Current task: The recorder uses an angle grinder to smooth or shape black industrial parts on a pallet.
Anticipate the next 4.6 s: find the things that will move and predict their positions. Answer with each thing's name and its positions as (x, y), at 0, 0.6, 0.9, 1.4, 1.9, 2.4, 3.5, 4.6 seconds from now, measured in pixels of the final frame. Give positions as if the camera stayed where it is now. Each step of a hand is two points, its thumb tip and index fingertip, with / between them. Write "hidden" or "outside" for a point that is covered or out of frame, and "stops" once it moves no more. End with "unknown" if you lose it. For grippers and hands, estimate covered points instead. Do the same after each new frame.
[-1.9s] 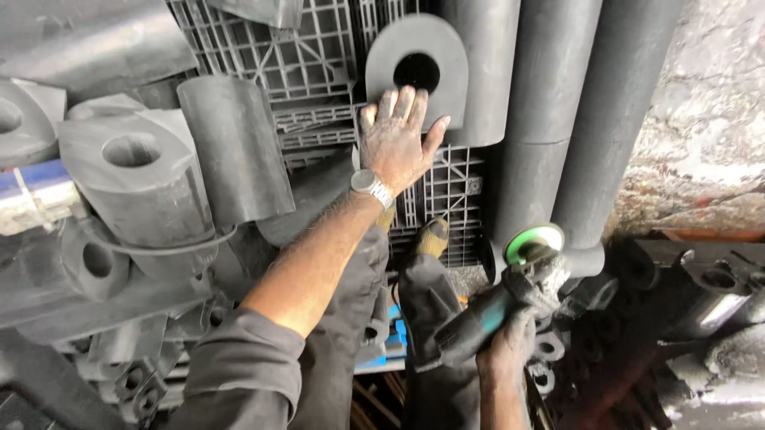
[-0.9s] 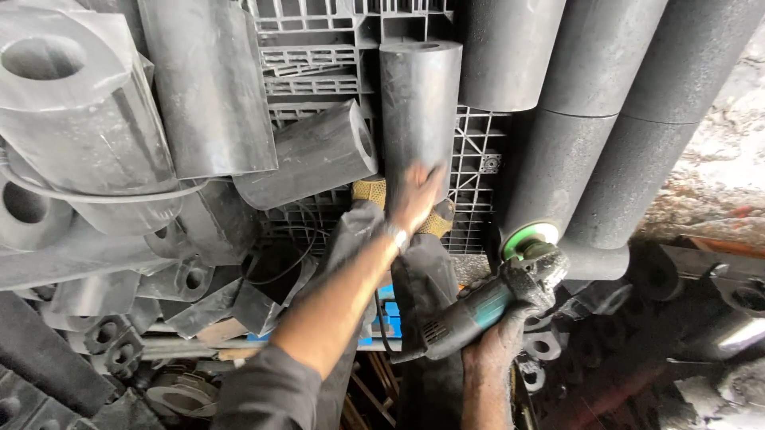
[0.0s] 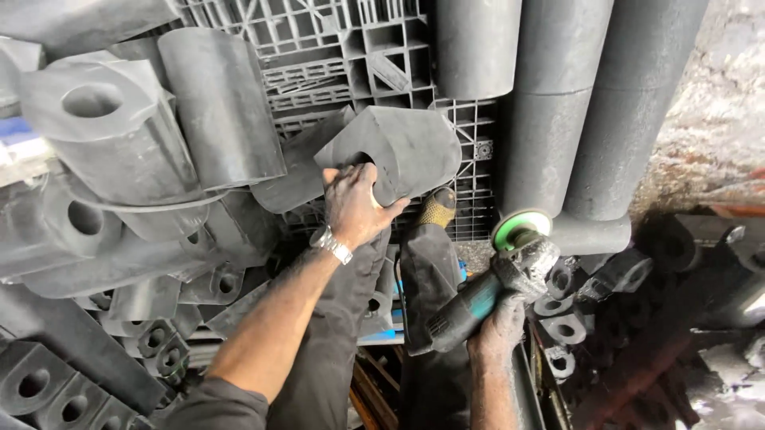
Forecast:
angle grinder with green disc: (493, 284) (481, 290) (475, 280) (474, 259) (460, 258) (464, 218) (421, 199) (438, 149)
D-shaped black rubber block with hole: (392, 153) (341, 86) (365, 103) (393, 91) (386, 69) stops
left hand: (407, 201)/(373, 177) (359, 106)/(336, 134) (359, 98)/(361, 127) (409, 114)/(396, 107) (404, 131)/(388, 96) (390, 151)/(378, 118) (410, 225)/(420, 226) (426, 197)/(421, 197)
right hand: (519, 296)/(499, 271) (508, 296)/(488, 273) (501, 286)/(484, 264) (498, 269)/(482, 250) (462, 269)/(473, 256) (446, 226)/(490, 220) (415, 206)/(433, 197) (417, 160)/(447, 160)

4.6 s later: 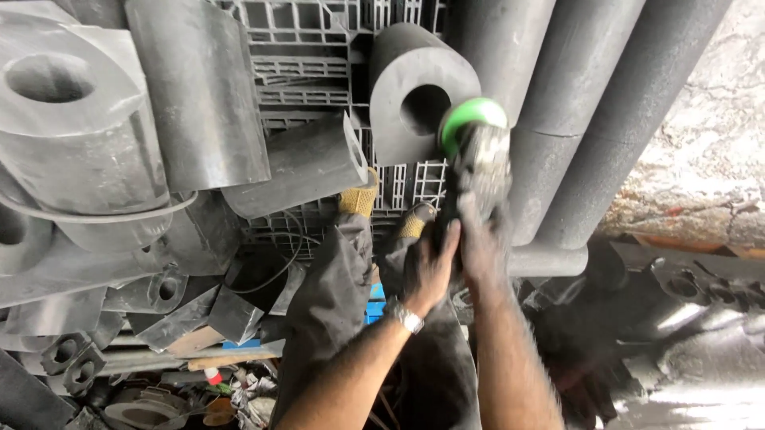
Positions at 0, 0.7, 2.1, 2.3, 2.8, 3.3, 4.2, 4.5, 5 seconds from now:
angle grinder with green disc: (471, 185) (473, 183) (459, 165) (455, 203) (428, 212) (444, 217) (456, 200) (469, 213) (474, 216)
left hand: (454, 233)/(439, 227) (449, 221)/(445, 217) (439, 218)/(433, 216) (437, 241)/(434, 236) (419, 256)/(418, 244) (433, 257)/(430, 247) (444, 241)/(438, 237) (452, 252)/(441, 243) (454, 253)/(443, 252)
right hand: (462, 203)/(477, 197) (459, 189)/(481, 189) (449, 183)/(459, 181) (444, 212)/(456, 212) (420, 227)/(441, 210) (439, 231)/(465, 225) (451, 215)/(461, 207) (466, 223)/(471, 212) (469, 226)/(473, 224)

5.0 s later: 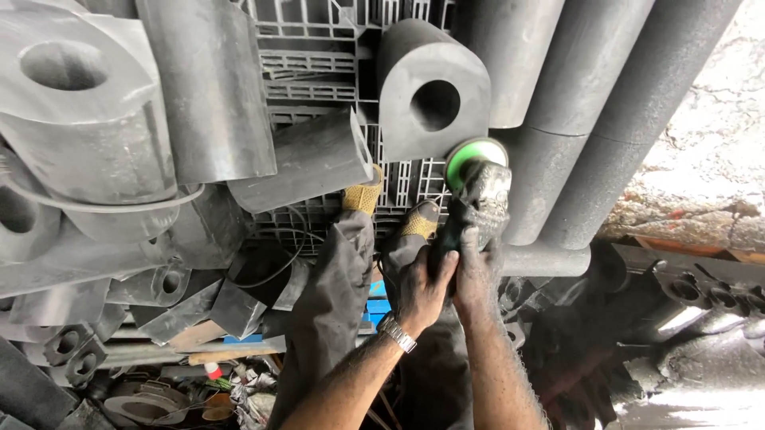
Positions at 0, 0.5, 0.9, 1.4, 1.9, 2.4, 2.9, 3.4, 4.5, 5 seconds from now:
angle grinder with green disc: (473, 215) (404, 118) (417, 110) (444, 114) (470, 127) (449, 124) (430, 126) (396, 157) (406, 144) (395, 161)
left hand: (454, 251)/(442, 251) (394, 173)/(404, 171) (400, 171)/(409, 176) (408, 168)/(413, 175) (439, 187)/(435, 196) (423, 190)/(410, 196) (411, 203)/(407, 202) (396, 206)/(406, 216) (410, 200)/(407, 209) (396, 210)/(408, 215)
right hand: (469, 224)/(473, 223) (396, 132)/(414, 121) (404, 127)/(423, 128) (430, 126)/(451, 140) (465, 148)/(474, 159) (433, 140)/(453, 142) (405, 147)/(445, 148) (379, 174)/(421, 159) (394, 160)/(441, 155) (383, 176)/(423, 163)

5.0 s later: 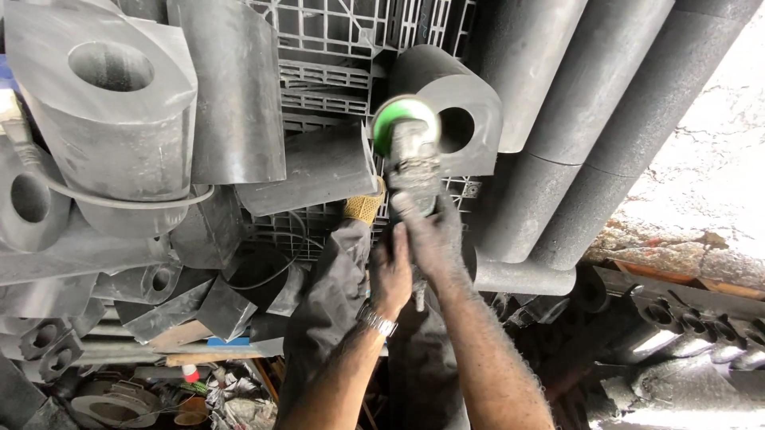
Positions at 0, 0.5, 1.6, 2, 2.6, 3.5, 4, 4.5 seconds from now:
angle grinder with green disc: (410, 179) (429, 164) (407, 223) (409, 228) (408, 214) (410, 215) (438, 226) (473, 222)
left hand: (409, 225)/(416, 229) (419, 219)/(424, 216) (396, 260)/(396, 245) (402, 266)/(402, 255) (399, 257)/(408, 258) (399, 261)/(396, 270) (421, 265)/(423, 258) (453, 264)/(443, 262)
right hand: (403, 195)/(435, 182) (420, 183)/(444, 174) (395, 239)/(414, 221) (398, 244)/(414, 224) (396, 235)/(417, 218) (406, 238)/(424, 225) (436, 239)/(462, 237) (465, 240)/(481, 232)

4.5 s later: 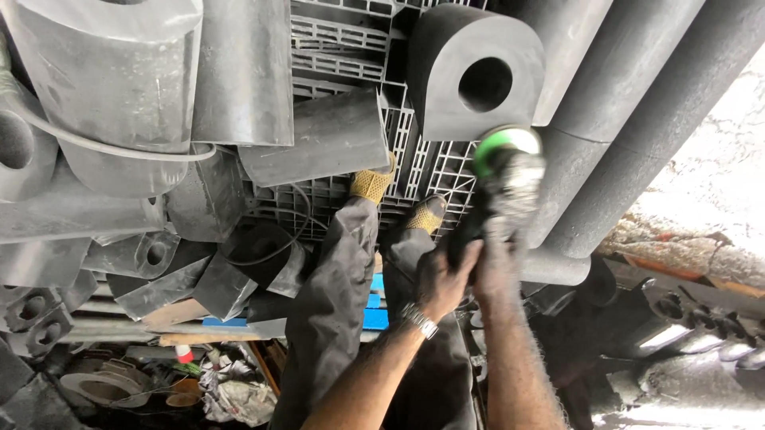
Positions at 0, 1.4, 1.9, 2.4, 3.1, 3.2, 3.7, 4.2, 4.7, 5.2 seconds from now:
angle grinder with green disc: (497, 201) (448, 171) (454, 142) (435, 165) (424, 165) (431, 135) (444, 125) (441, 125) (447, 118) (454, 234)
left hand: (473, 246)/(459, 246) (424, 219)/(422, 220) (427, 201)/(428, 205) (418, 218)/(419, 215) (410, 220)/(415, 226) (411, 202)/(414, 216) (420, 190)/(416, 191) (421, 196)/(424, 207) (431, 187)/(430, 199) (434, 276)/(426, 264)
right hand: (491, 217)/(504, 213) (437, 195)/(448, 188) (442, 171)/(459, 169) (422, 189)/(442, 180) (408, 188)/(430, 172) (412, 163)/(433, 153) (424, 154)/(442, 152) (423, 156)/(442, 146) (436, 147)/(452, 143) (437, 252)/(452, 243)

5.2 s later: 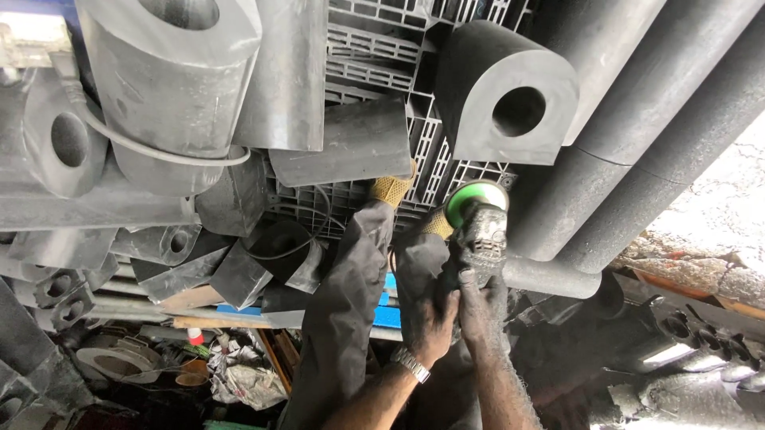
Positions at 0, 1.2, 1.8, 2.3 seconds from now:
angle grinder with green disc: (476, 248) (485, 210) (523, 189) (529, 159)
left hand: (455, 289)/(446, 276) (466, 255)/(455, 244) (490, 236)/(480, 237) (498, 212)/(484, 216)
right hand: (459, 266)/(472, 257) (475, 231)/(482, 219) (508, 207)/(509, 199) (526, 176)/(525, 177)

